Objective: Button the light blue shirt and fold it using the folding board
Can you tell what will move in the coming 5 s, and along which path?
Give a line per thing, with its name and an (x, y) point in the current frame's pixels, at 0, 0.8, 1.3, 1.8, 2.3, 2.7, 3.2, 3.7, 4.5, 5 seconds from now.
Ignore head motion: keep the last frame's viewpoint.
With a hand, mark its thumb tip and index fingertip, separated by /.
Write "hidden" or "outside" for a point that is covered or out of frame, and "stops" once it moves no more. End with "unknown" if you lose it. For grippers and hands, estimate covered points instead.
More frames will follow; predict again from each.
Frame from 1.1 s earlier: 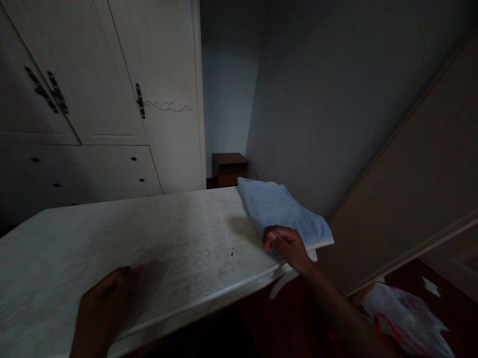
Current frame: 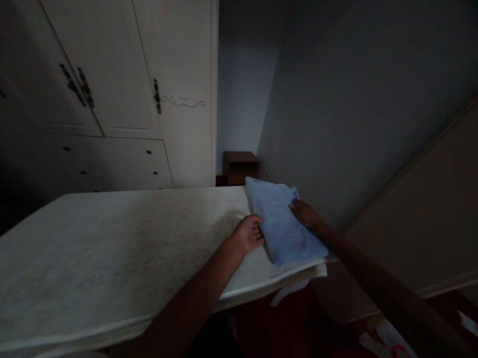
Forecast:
light blue shirt: (279, 221) (221, 240) (167, 262) (169, 246) outside outside (35, 221) (71, 307) (93, 287) (76, 287)
left hand: (264, 222)/(264, 221) (195, 231)/(197, 228) (133, 213)/(144, 219) (93, 187)/(86, 205) unknown
right hand: (290, 205)/(289, 201) (238, 213)/(235, 204) (163, 214)/(165, 207) (199, 216)/(199, 211) (208, 222)/(207, 218) (207, 227)/(206, 222) unknown

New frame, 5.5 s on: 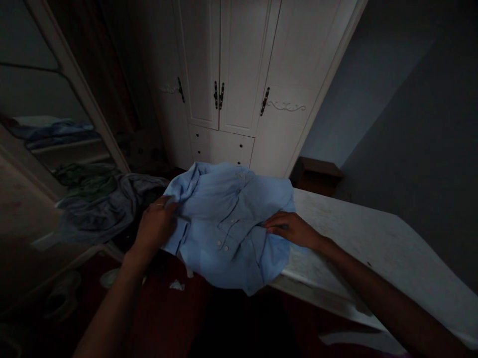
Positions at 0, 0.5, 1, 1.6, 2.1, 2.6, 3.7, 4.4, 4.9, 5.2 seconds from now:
light blue shirt: (230, 221) (228, 220) (234, 218) (239, 215) (235, 216) (236, 218) (239, 219) stops
left hand: (171, 218)/(182, 208) (217, 229)/(218, 220) (228, 233)/(228, 230) (234, 226)/(235, 226) (234, 231)/(228, 226) (238, 249)/(234, 240) (241, 252)/(244, 245) (241, 245)/(242, 239) (239, 242)/(243, 238) (240, 239)/(242, 236)
right hand: (266, 228)/(262, 229) (245, 231)/(236, 233) (264, 237)/(255, 222) (252, 255)/(238, 238) (237, 273)/(233, 236) (323, 215)/(323, 215) (260, 254)/(254, 242) (268, 245)/(260, 235) (245, 236)/(240, 235) (246, 236)/(238, 230)

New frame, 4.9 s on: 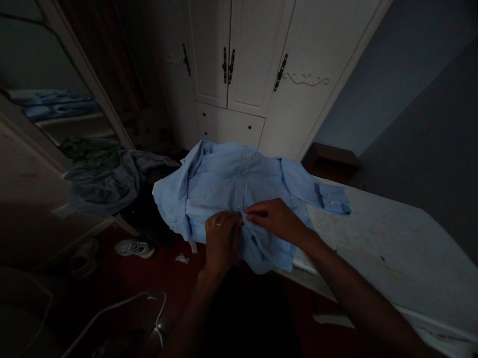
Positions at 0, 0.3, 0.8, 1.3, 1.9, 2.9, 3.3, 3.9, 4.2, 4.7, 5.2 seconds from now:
left hand: (239, 223)/(243, 220) (240, 220)/(243, 218) (246, 222)/(241, 214) (245, 219)/(235, 217) (244, 219)/(232, 216) (241, 220)/(230, 223) (235, 223)/(227, 226) (245, 214)/(244, 208) (247, 214)/(247, 208) (241, 214)/(243, 207) (244, 209)/(242, 206)
right hand: (246, 217)/(240, 216) (247, 218)/(239, 211) (247, 215)/(242, 216) (246, 216)/(243, 214) (245, 218)/(240, 218) (246, 216)/(243, 217) (251, 217)/(249, 217) (265, 216)/(257, 220) (252, 207)/(245, 206) (248, 210)/(239, 208) (244, 205)/(241, 203)

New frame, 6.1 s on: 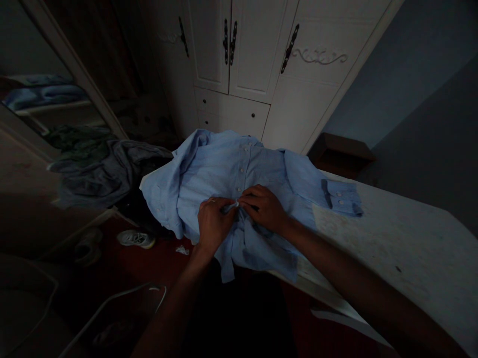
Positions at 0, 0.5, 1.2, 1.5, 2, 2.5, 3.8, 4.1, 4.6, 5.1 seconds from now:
left hand: (235, 205)/(236, 203) (231, 206)/(232, 205) (241, 191)/(241, 189) (241, 190)/(243, 190) (242, 192)/(244, 192) (244, 190)/(247, 191) (241, 191)/(243, 191) (244, 190)/(243, 192) (240, 190)/(242, 191) (239, 190)/(242, 192)
right hand: (240, 204)/(233, 205) (245, 205)/(245, 206) (262, 202)/(268, 203) (252, 186)/(251, 184) (248, 192)/(246, 192) (247, 189)/(246, 191) (244, 188)/(241, 190) (245, 189)/(242, 189) stops

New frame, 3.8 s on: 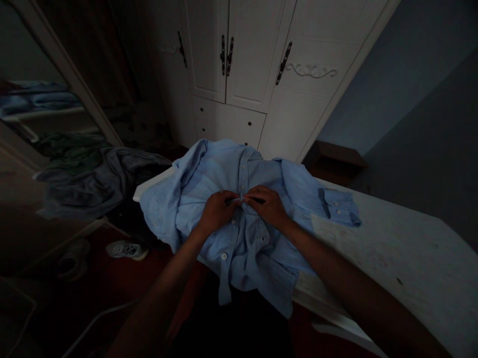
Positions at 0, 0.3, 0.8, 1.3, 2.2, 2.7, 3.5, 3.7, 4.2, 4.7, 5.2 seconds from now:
left hand: (240, 201)/(242, 201) (242, 201)/(241, 202) (238, 201)/(240, 201) (238, 201)/(240, 202) (247, 193)/(244, 184) (248, 190)/(253, 185) (247, 188)/(249, 178) (248, 189)/(249, 180) stops
right hand: (243, 198)/(240, 200) (244, 199)/(241, 199) (239, 203)/(238, 199) (242, 202)/(239, 201) (263, 197)/(260, 188) (254, 189)/(254, 181) (252, 186)/(247, 180) (248, 189)/(248, 179) (252, 190)/(248, 178) (253, 189)/(252, 177) (252, 188)/(252, 177)

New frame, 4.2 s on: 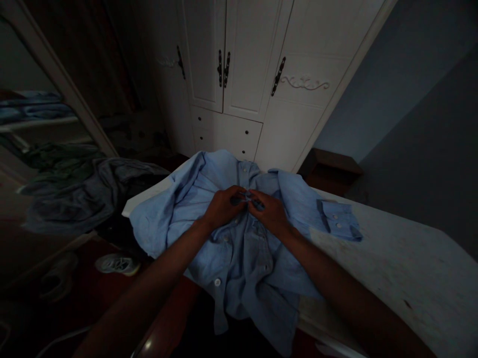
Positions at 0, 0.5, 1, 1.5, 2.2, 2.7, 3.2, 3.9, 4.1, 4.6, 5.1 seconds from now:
left hand: (244, 203)/(247, 193) (245, 203)/(247, 194) (245, 203)/(245, 195) (247, 207)/(244, 197) (245, 205)/(242, 199) (241, 199)/(245, 194) (246, 194)/(247, 194) (239, 198)/(244, 193) (245, 193)/(242, 189) (243, 196)/(245, 191) (241, 197)/(245, 193)
right hand: (249, 203)/(244, 191) (250, 202)/(248, 189) (249, 201)/(248, 189) (251, 202)/(242, 202) (248, 202)/(244, 204) (256, 197)/(253, 199) (254, 199)/(253, 201) (266, 193)/(265, 195) (266, 195)/(265, 198) (259, 200)/(259, 202) (258, 200)/(257, 202)

